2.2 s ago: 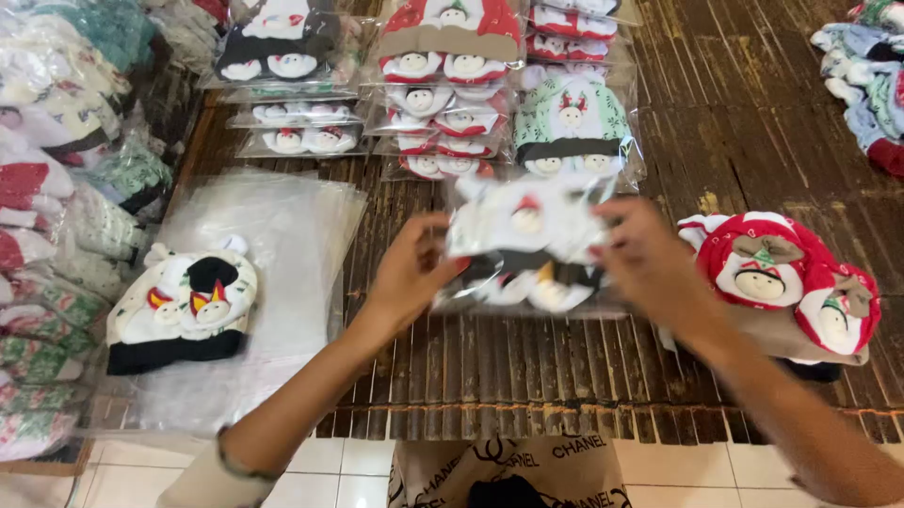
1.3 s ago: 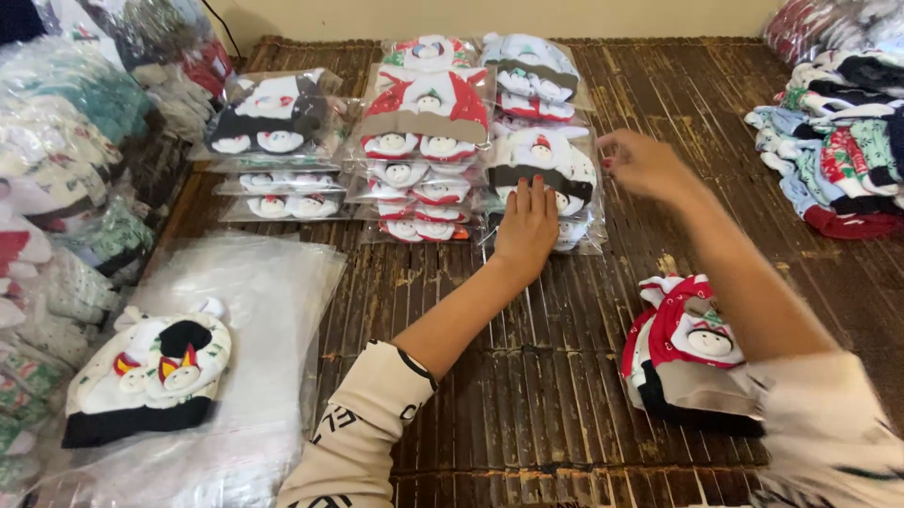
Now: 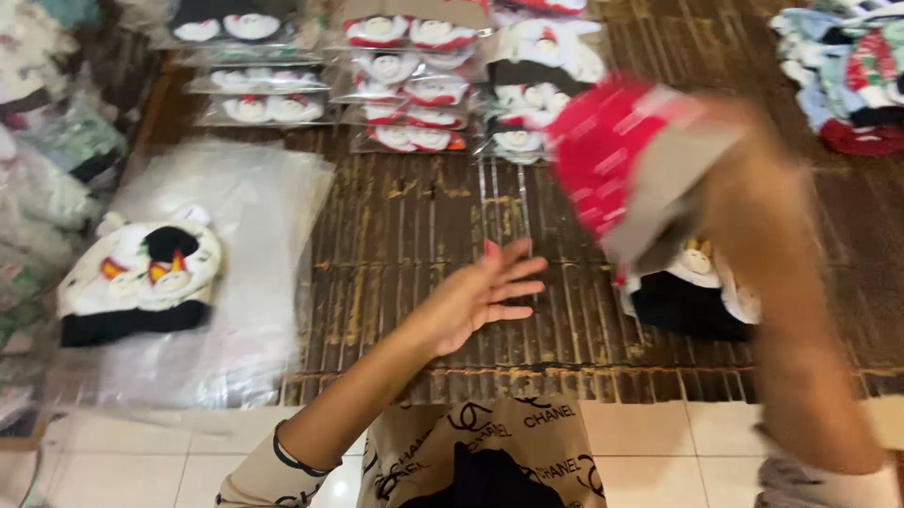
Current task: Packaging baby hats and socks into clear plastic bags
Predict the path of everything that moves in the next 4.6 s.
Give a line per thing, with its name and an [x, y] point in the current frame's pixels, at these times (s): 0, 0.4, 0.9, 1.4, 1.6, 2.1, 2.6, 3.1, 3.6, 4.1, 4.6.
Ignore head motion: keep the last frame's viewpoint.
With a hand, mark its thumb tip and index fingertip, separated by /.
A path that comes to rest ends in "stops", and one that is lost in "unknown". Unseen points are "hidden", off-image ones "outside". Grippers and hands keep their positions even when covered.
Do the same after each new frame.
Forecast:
red and white baby hat with tan brim: [643, 169] [454, 282] [444, 272] [450, 271] [445, 271] [438, 266] [439, 267] [452, 259] [451, 261] [454, 259] [454, 253]
red baby sock with snowman face: hidden [441, 293] [437, 280] [445, 287] [443, 285] [440, 280] [542, 253] [479, 298] [456, 326] [463, 324] [463, 324]
red baby sock with snowman face: hidden [493, 305] [492, 285] [517, 260] [554, 234] [554, 259] [554, 259] [554, 259] [554, 259] [554, 259] [554, 243]
left hand: [490, 245]/[531, 245] [419, 282]/[411, 251] [429, 279]/[395, 226] [449, 339]/[445, 302] [447, 344]/[434, 313] [430, 338]/[427, 326] [442, 312]/[439, 304] [446, 265]/[452, 259] [426, 285]/[435, 265] [442, 297]/[447, 269] [476, 292]/[479, 280]
right hand: [712, 155]/[707, 132] [526, 277]/[520, 254] [495, 265]/[501, 233] [534, 275]/[520, 253] [568, 273]/[543, 239] [451, 307]/[431, 279] [571, 261]/[554, 235] [488, 323]/[476, 306] [460, 342]/[443, 320] [489, 330]/[479, 308] [559, 284]/[550, 251]

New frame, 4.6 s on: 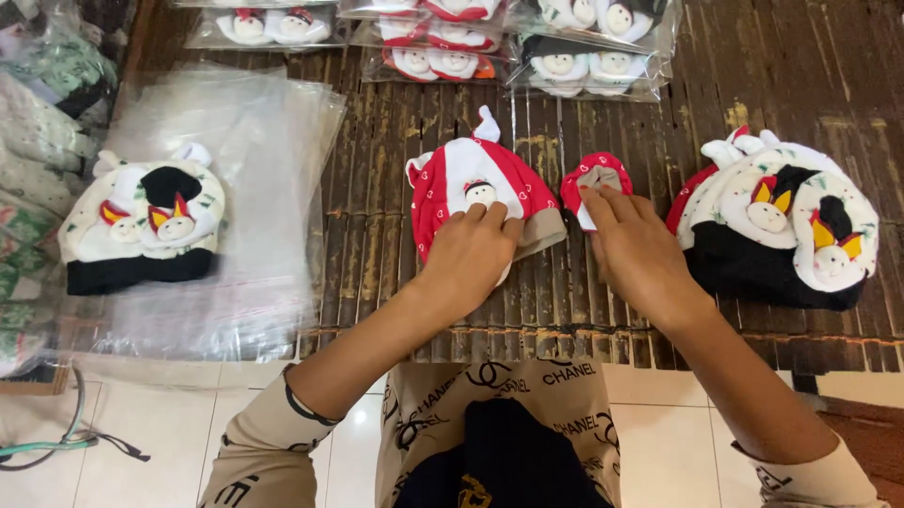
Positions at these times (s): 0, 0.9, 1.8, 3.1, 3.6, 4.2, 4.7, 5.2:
red baby sock with snowman face: [487, 275] [487, 275] [500, 261] [490, 275] [493, 274] [490, 286] stops
red baby sock with snowman face: [596, 188] [523, 234] [546, 245] [546, 256] [553, 254] [553, 254] [548, 255] [547, 264]
left hand: [502, 241]/[506, 228] [514, 209]/[529, 204] [487, 285]/[492, 268] [495, 232]/[514, 203] [493, 223]/[511, 190] [485, 213]/[485, 174] [509, 237]/[531, 203] [521, 229]/[536, 193]
right hand: [597, 235]/[590, 196] [522, 261]/[505, 248] [571, 273]/[560, 254] [552, 274]/[544, 261] [495, 305]/[497, 298] [497, 318]/[483, 289] [558, 283]/[547, 264] [554, 290]/[548, 289]

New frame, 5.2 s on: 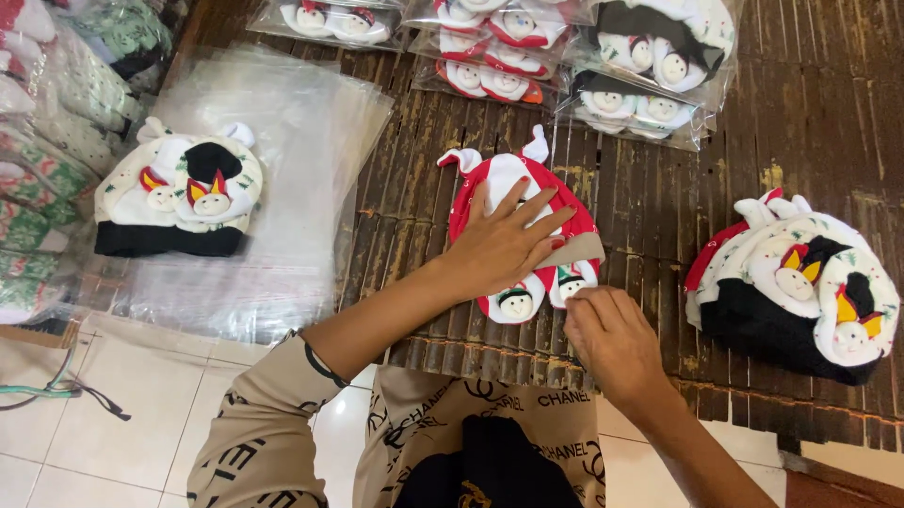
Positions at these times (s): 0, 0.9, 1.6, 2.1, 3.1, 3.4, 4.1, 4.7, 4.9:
red and white baby hat with tan brim: [520, 216] [516, 219] [516, 219] [516, 219] [516, 219] [516, 219] [577, 263] stops
red baby sock with snowman face: [513, 299] [513, 299] [513, 299] [513, 299] [513, 299] [513, 299] [513, 299] [593, 337] [607, 328]
clear plastic bag: hidden [234, 250] [263, 191] [315, 190] [442, 164] [457, 151] [503, 200] [497, 191] [486, 176]
left hand: [551, 244]/[569, 210] [324, 194]/[314, 194] [307, 131]/[314, 131] [391, 271]/[378, 221] [465, 248]/[474, 238] [473, 236]/[470, 226] [571, 267]/[570, 256] [567, 269]/[572, 254] [525, 225]/[539, 218]
right hand: [575, 309]/[570, 307] [558, 315]/[551, 275] [349, 207]/[350, 189] [419, 201]/[415, 168] [540, 205]/[535, 219] [574, 222]/[603, 231] [615, 263]/[644, 219] [560, 342]/[585, 272] [591, 321]/[587, 284]

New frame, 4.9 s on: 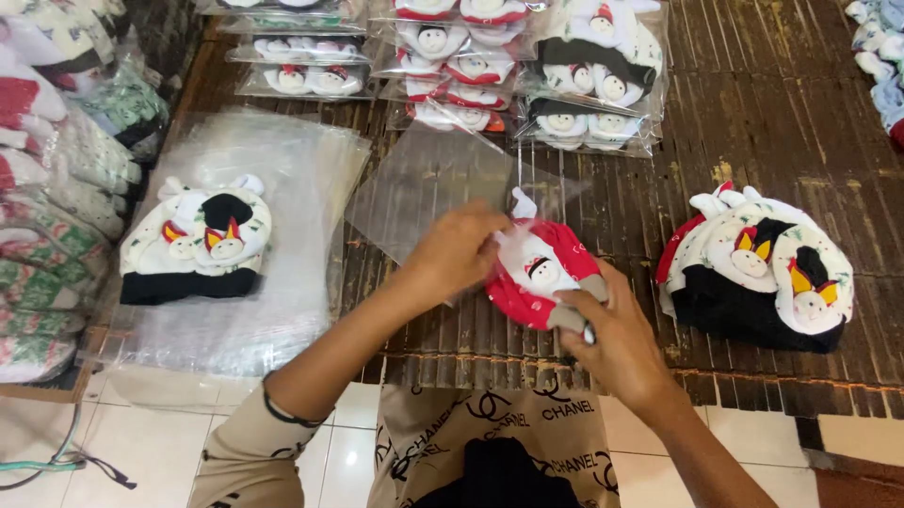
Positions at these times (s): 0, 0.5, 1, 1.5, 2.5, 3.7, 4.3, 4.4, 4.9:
red and white baby hat with tan brim: [542, 274] [679, 260] [579, 307] [576, 306] [562, 292] [529, 267] [523, 262] [521, 265] [515, 263]
red baby sock with snowman face: [583, 334] [695, 367] [647, 382] [637, 388] [606, 349] [574, 334] [539, 336] [526, 339] [526, 339]
red baby sock with snowman face: hidden hidden hidden hidden hidden hidden [575, 292] [571, 305] [568, 310]
clear plastic bag: [452, 205] [460, 222] [487, 227] [485, 207] [465, 216] [437, 207] [450, 206] [453, 208] [471, 214]
left hand: [492, 245]/[505, 237] [482, 268]/[518, 243] [526, 262]/[536, 267] [533, 250]/[557, 220] [532, 256]/[552, 227] [485, 249]/[502, 216] [517, 257]/[525, 197] [522, 254]/[535, 194] [545, 280]/[562, 243]
right hand: [567, 329]/[559, 295] [702, 344]/[723, 297] [619, 369]/[615, 328] [605, 372]/[607, 334] [572, 339]/[572, 298] [555, 313]/[556, 280] [537, 298]/[554, 263] [559, 273]/[591, 233] [569, 277]/[596, 238]

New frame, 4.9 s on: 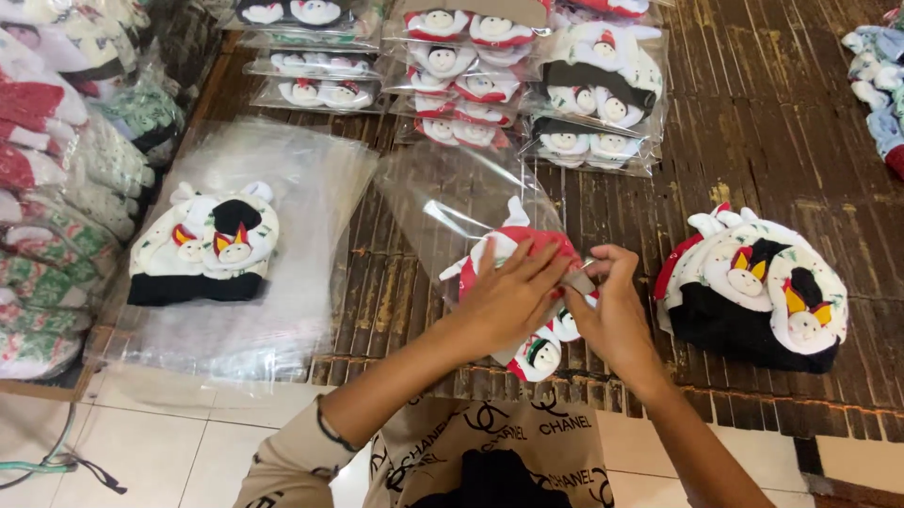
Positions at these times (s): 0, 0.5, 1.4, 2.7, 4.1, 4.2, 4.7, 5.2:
red and white baby hat with tan brim: [518, 275] [521, 264] [508, 243] [496, 272] [503, 244] [500, 246] [498, 284] [475, 266]
red baby sock with snowman face: [535, 356] [535, 356] hidden [512, 351] [486, 311] hidden hidden hidden
red baby sock with snowman face: [568, 325] [564, 317] [564, 317] [564, 317] [533, 303] [535, 306] hidden hidden
clear plastic bag: [477, 226] [488, 224] [475, 218] [463, 235] [493, 233] [491, 233] [474, 250] [459, 247]
left hand: [547, 294]/[565, 258] [485, 300]/[494, 292] [493, 317]/[501, 270] [511, 370]/[506, 301] [491, 322]/[494, 290] [502, 323]/[509, 278] [537, 340]/[533, 290] [537, 337]/[547, 296]
right hand: [571, 292]/[598, 255] [572, 275]/[586, 271] [511, 313]/[506, 268] [584, 330]/[556, 249] [559, 302]/[564, 274] [566, 313]/[567, 263] [520, 392]/[528, 337] [490, 365]/[497, 314]

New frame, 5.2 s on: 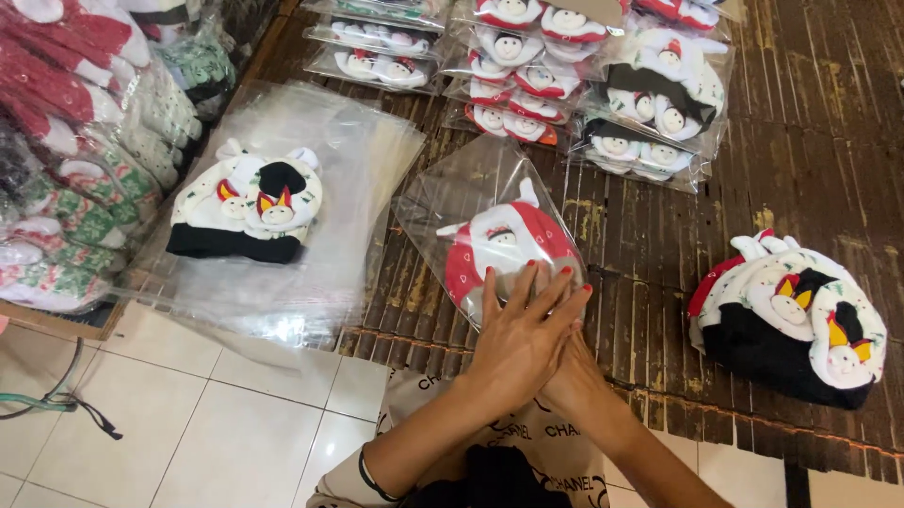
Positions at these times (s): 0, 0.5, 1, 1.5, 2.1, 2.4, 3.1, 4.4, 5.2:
red and white baby hat with tan brim: [508, 254] [491, 230] [492, 224] [488, 223] [499, 228] [504, 214] [508, 250] [772, 19] [716, 27]
red baby sock with snowman face: hidden [485, 298] [481, 289] [484, 288] [487, 296] [487, 271] [482, 310] [706, 86] hidden
red baby sock with snowman face: hidden hidden [531, 273] [526, 269] [531, 281] [535, 257] [532, 309] [752, 100] [720, 87]
clear plastic bag: [494, 233] [497, 244] [504, 249] [501, 259] [508, 264] [506, 249] [511, 263] [758, 44] [710, 49]
left hand: [569, 328]/[583, 289] [582, 341]/[595, 298] [552, 361]/[554, 291] [442, 290]/[443, 301] [456, 316]/[451, 315] [449, 294]/[444, 292] [438, 333]/[439, 325] [703, 35]/outside [679, 74]/[709, 41]
right hand: [510, 354]/[522, 305] [466, 319]/[474, 253] [508, 361]/[514, 284] [597, 233]/[603, 249] [592, 266]/[592, 277] [604, 252]/[595, 256] [599, 331]/[591, 323] [810, 99]/[820, 72] [759, 88]/[775, 73]

